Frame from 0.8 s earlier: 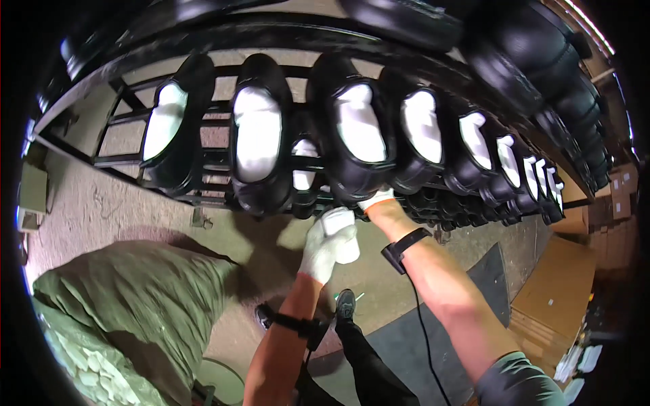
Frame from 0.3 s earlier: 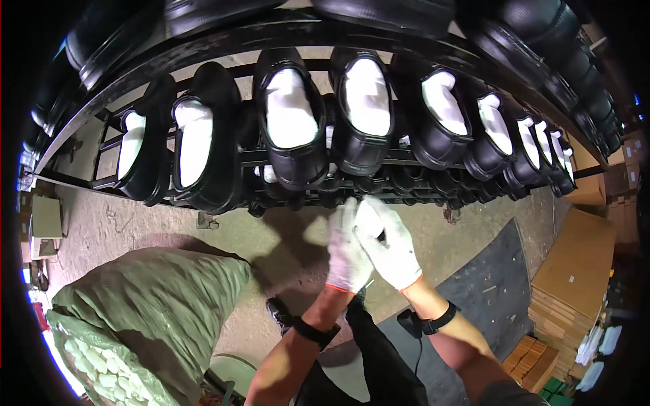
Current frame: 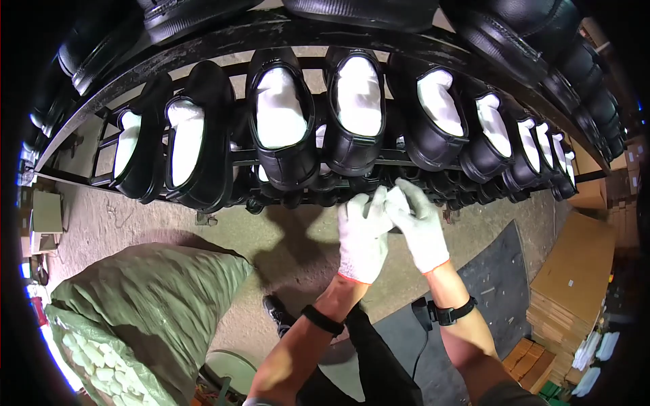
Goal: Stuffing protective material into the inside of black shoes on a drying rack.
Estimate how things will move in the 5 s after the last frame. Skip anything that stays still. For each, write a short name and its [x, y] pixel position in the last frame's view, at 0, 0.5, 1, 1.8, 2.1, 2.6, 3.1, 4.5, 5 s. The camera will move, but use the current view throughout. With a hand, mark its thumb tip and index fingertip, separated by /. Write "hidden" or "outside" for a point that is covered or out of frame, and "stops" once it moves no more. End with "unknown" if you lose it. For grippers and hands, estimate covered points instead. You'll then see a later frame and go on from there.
white shoe stuffing wad: hidden hidden hidden hidden [110, 355] [221, 317] hidden hidden hidden
white shoe stuffing wad: hidden hidden hidden hidden hidden hidden [407, 258] [474, 201] hidden
white shoe stuffing wad: hidden hidden hidden hidden hidden hidden [408, 295] [461, 255] hidden
left hand: [379, 224]/[380, 188] [388, 202]/[369, 183] [374, 227]/[359, 197] [166, 367]/[151, 358] [158, 358]/[148, 344] [141, 371]/[136, 366] [407, 308]/[407, 280] [459, 258]/[463, 237] [444, 221]/[440, 214]
right hand: [385, 210]/[392, 183] [371, 150]/[378, 137] [368, 157]/[385, 162] [136, 349]/[126, 352] [116, 362]/[101, 335] [227, 332]/[226, 289] [430, 161]/[434, 155] [478, 199]/[479, 184] [437, 167]/[441, 156]

